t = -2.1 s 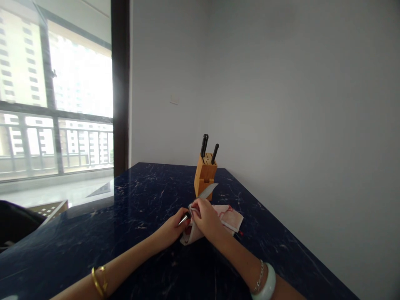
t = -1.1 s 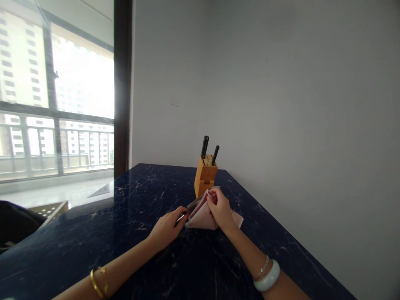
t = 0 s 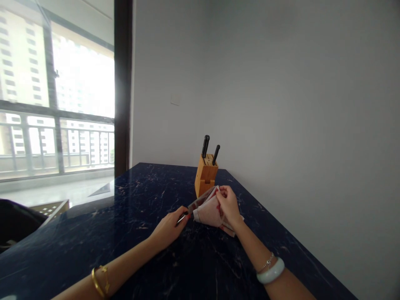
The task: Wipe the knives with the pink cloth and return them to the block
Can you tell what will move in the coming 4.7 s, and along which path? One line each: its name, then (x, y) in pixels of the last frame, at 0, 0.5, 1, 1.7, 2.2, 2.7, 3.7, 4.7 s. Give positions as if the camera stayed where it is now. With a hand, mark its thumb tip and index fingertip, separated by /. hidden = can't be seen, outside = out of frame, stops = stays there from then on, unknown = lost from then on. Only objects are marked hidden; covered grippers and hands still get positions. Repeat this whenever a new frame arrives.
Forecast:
pink patterned cloth: (212, 213) (214, 211) (210, 213) (208, 219) (208, 218) (207, 221) (214, 211) (224, 221)
left hand: (188, 216)/(191, 217) (189, 216)/(191, 218) (188, 215)/(191, 217) (188, 215)/(191, 216) (189, 218)/(192, 219) (189, 218)/(192, 220) (189, 217)/(192, 219) (185, 208)/(187, 219)
right hand: (219, 191)/(219, 190) (222, 188)/(222, 188) (218, 191)/(217, 190) (209, 198)/(208, 195) (210, 196)/(208, 195) (206, 200)/(205, 199) (222, 189)/(222, 190) (194, 213)/(192, 214)

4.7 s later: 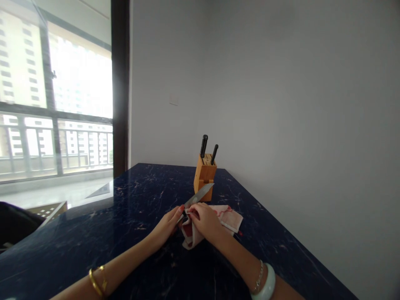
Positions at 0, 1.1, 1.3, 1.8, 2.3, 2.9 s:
large black-handled knife: (195, 198) (176, 187) (177, 186) (169, 190) (164, 201) (164, 204)
pink patterned cloth: (222, 221) (219, 220) (219, 220) (219, 220) (219, 220) (204, 231)
left hand: (183, 208)/(185, 220) (175, 200)/(184, 207) (178, 202)/(187, 201) (176, 199)/(184, 199) (176, 200)/(172, 217) (178, 202)/(177, 215)
right hand: (192, 214)/(189, 214) (177, 228)/(181, 223) (179, 224)/(184, 222) (191, 212)/(191, 209) (197, 206)/(201, 199) (193, 213)/(194, 214)

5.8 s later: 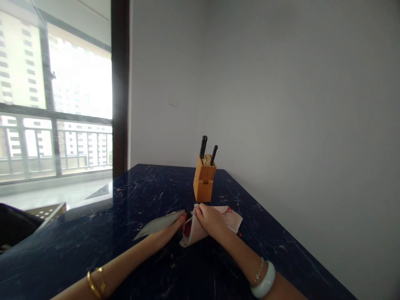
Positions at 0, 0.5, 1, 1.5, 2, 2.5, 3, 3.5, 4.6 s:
large black-handled knife: (170, 219) (171, 220) (169, 218) (168, 217) (164, 212) (163, 211) (167, 213) (164, 210) (171, 201)
pink patterned cloth: (203, 227) (221, 222) (221, 222) (203, 228) (204, 222) (204, 221) (219, 222) (221, 222) (201, 231)
right hand: (197, 208)/(198, 212) (192, 211)/(194, 216) (192, 212)/(195, 216) (195, 208)/(197, 213) (203, 202)/(204, 208) (205, 201)/(206, 207) (190, 215)/(193, 221) (193, 212)/(191, 207) (194, 206)/(194, 204)

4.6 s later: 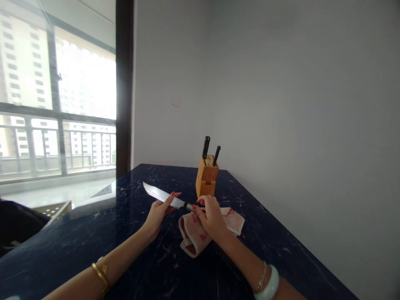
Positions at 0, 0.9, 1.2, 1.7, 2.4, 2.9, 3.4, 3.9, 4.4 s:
large black-handled knife: (174, 202) (175, 203) (176, 204) (176, 205) (177, 206) (177, 206) (175, 205) (174, 204) (164, 195)
left hand: (174, 195)/(179, 193) (179, 200)/(183, 196) (184, 204)/(189, 201) (186, 203)/(190, 202) (186, 204)/(191, 204) (185, 204)/(190, 204) (182, 204)/(187, 203) (180, 201)/(184, 200) (165, 190)/(170, 188)
right hand: (197, 207)/(197, 205) (200, 208)/(198, 207) (197, 211)/(197, 210) (197, 212)/(195, 209) (201, 209)/(198, 209) (200, 211)/(198, 210) (201, 213)/(199, 211) (204, 214)/(202, 212) (198, 206)/(200, 199)

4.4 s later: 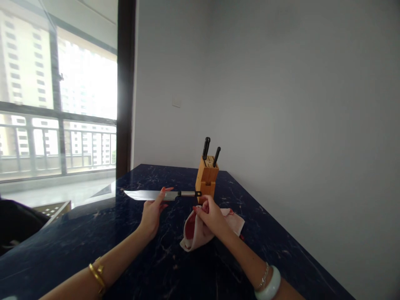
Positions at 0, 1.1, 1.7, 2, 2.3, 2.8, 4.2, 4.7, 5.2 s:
large black-handled knife: (164, 196) (244, 145) (221, 148) (219, 154) stops
pink patterned cloth: (205, 231) (207, 226) (207, 226) (207, 226) (207, 226) (209, 227) (198, 218) (197, 214) (196, 215)
left hand: (166, 191)/(171, 188) (179, 200)/(185, 212) (180, 201)/(186, 213) (179, 197)/(182, 211) (187, 206)/(180, 220) (192, 224)/(189, 215) (175, 201)/(169, 205) (173, 200)/(169, 204) (171, 200)/(169, 203)
right hand: (198, 207)/(200, 200) (250, 132)/(245, 138) (220, 141)/(223, 142) (216, 154)/(218, 154) (219, 187)/(218, 183) (237, 214)/(230, 210) (232, 221)/(232, 221) (230, 205)/(228, 204) unknown

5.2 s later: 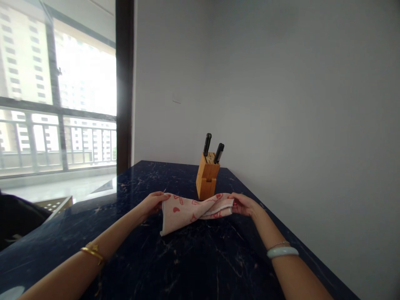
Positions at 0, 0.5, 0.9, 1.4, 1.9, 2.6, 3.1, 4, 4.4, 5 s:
pink patterned cloth: (196, 210) (196, 210) (195, 210) (196, 208) (197, 203) (198, 212) (198, 216) (204, 210) (203, 212) (202, 213)
left hand: (171, 195)/(169, 199) (169, 197)/(165, 196) (174, 231)/(178, 214) (165, 223)/(172, 216) (167, 195)/(170, 191) (167, 195)/(169, 196) (166, 198)/(160, 206) (176, 210)/(178, 198) (170, 205)/(174, 201) (176, 202)/(174, 200)

